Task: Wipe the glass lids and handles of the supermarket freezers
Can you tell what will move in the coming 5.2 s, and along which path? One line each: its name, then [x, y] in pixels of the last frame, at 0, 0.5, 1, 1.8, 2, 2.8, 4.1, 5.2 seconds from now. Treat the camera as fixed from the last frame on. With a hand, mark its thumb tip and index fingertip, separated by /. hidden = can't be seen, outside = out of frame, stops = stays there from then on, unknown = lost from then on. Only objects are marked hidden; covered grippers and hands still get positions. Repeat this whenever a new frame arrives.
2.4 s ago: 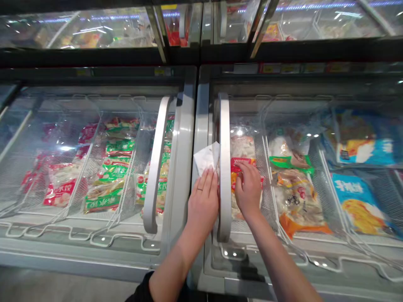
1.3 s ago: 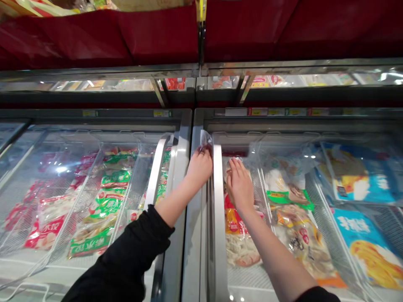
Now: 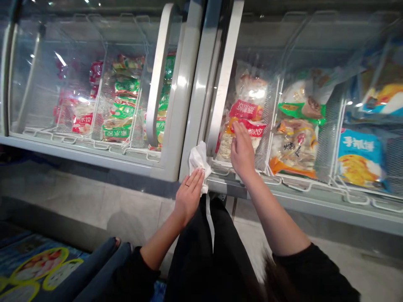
white paper wipe: [199, 163] [210, 170] [244, 167] [220, 135] [228, 98] [229, 113] outside outside
left hand: [195, 185]/[204, 171] [211, 183]/[215, 167] [221, 171]/[232, 151] [216, 103]/[218, 86] [215, 106]/[217, 89] [228, 78]/[236, 49] [236, 35]/[243, 2] [235, 36]/[243, 2]
right hand: [234, 140]/[231, 121] [252, 177]/[248, 161] [245, 177]/[242, 159] [219, 158]/[210, 145] [224, 119]/[218, 106] [233, 135]/[226, 117] [248, 5]/outside [255, 24]/[243, 7]

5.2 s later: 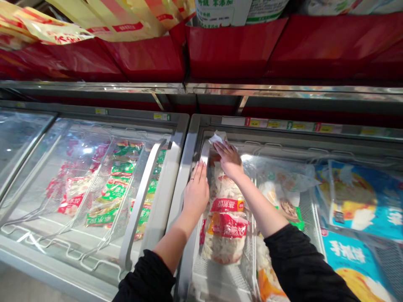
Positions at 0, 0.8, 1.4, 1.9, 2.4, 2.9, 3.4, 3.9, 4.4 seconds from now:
white paper wipe: [217, 141] [305, 140] [238, 157] [252, 151] [226, 220] [220, 224] [285, 281] [217, 289] outside
left hand: [204, 181]/[207, 163] [205, 180]/[207, 162] [205, 180]/[208, 163] [205, 180]/[208, 163] [205, 181]/[209, 164] [197, 247]/[203, 227] [201, 246]/[204, 226] [200, 250]/[205, 231] outside/[228, 284]
right hand: [223, 156]/[214, 144] [294, 151]/[297, 141] [237, 170]/[236, 158] [249, 163]/[252, 152] [224, 245]/[220, 224] [215, 247]/[215, 226] [262, 290]/[275, 271] outside/[209, 282] outside

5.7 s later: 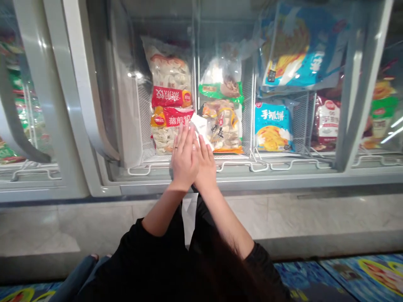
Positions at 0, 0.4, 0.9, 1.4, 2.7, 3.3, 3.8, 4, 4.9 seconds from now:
white paper wipe: [199, 128] [280, 139] [214, 131] [315, 139] [346, 140] [360, 134] [354, 64] [303, 128] [335, 131]
left hand: [191, 148]/[193, 126] [199, 150]/[201, 129] [202, 148]/[201, 129] [200, 149]/[204, 128] [291, 157]/[305, 138] [300, 161]/[324, 143] [299, 160]/[322, 143] [299, 160]/[322, 143] [320, 157]/[341, 137]
right hand: [189, 158]/[187, 137] [264, 160]/[275, 141] [209, 159]/[208, 139] [293, 153]/[307, 138] [315, 156]/[331, 141] [336, 156]/[357, 137] [330, 95]/[335, 73] [303, 157]/[299, 141] [366, 128]/[367, 105]

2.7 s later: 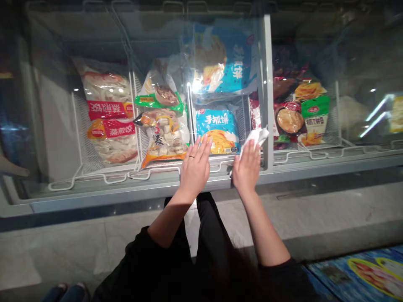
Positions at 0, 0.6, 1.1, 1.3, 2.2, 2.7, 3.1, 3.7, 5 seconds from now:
white paper wipe: [256, 140] [270, 134] [241, 71] [215, 132] [234, 132] [217, 74] [231, 95] [140, 76] [168, 35]
left hand: [204, 160]/[212, 141] [219, 163]/[228, 145] [216, 162]/[225, 144] [217, 163]/[224, 145] [230, 159]/[234, 138] [238, 94]/[225, 75] [241, 119]/[241, 102] [165, 95]/[150, 81] [186, 57]/[181, 40]
right hand: [235, 158]/[246, 141] [257, 156]/[265, 137] [231, 100]/[231, 80] [221, 159]/[211, 145] [254, 128]/[249, 107] [257, 89]/[256, 65] [254, 96]/[245, 72] [248, 94]/[245, 73] [214, 46]/[211, 31]

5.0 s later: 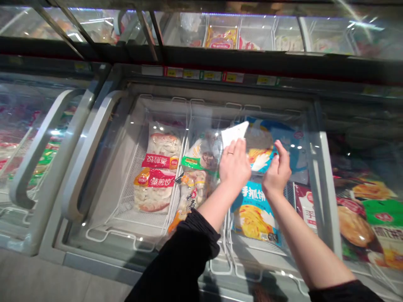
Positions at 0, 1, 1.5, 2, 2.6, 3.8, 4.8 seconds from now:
white paper wipe: [234, 136] [211, 98] [199, 92] [189, 89] [272, 150] [322, 116] [278, 129]
left hand: [246, 156]/[243, 140] [222, 113]/[219, 106] [201, 104]/[201, 104] [199, 101]/[197, 94] [267, 168]/[277, 161] [319, 131]/[329, 124] [273, 145]/[280, 138]
right hand: [277, 158]/[274, 143] [258, 155]/[261, 140] [261, 159]/[264, 142] [260, 157]/[262, 141] [310, 163]/[306, 148] [337, 165]/[346, 148] [285, 146]/[288, 132]

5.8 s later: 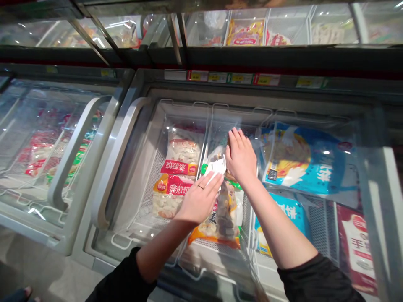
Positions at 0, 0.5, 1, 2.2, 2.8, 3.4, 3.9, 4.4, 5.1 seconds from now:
white paper wipe: [216, 169] [200, 143] [374, 211] outside outside outside outside outside outside
left hand: [214, 193]/[225, 177] [203, 163]/[208, 141] [356, 239]/[394, 221] [380, 196]/[387, 175] [380, 197]/[386, 176] [379, 198]/[387, 177] [375, 196]/[389, 175] [387, 146]/[392, 131] [382, 147]/[399, 127]
right hand: [229, 147]/[229, 131] [248, 179]/[240, 161] outside [402, 231]/outside [399, 203]/[387, 180] outside outside/[391, 181] [393, 162]/[382, 144] [400, 181]/[382, 159]

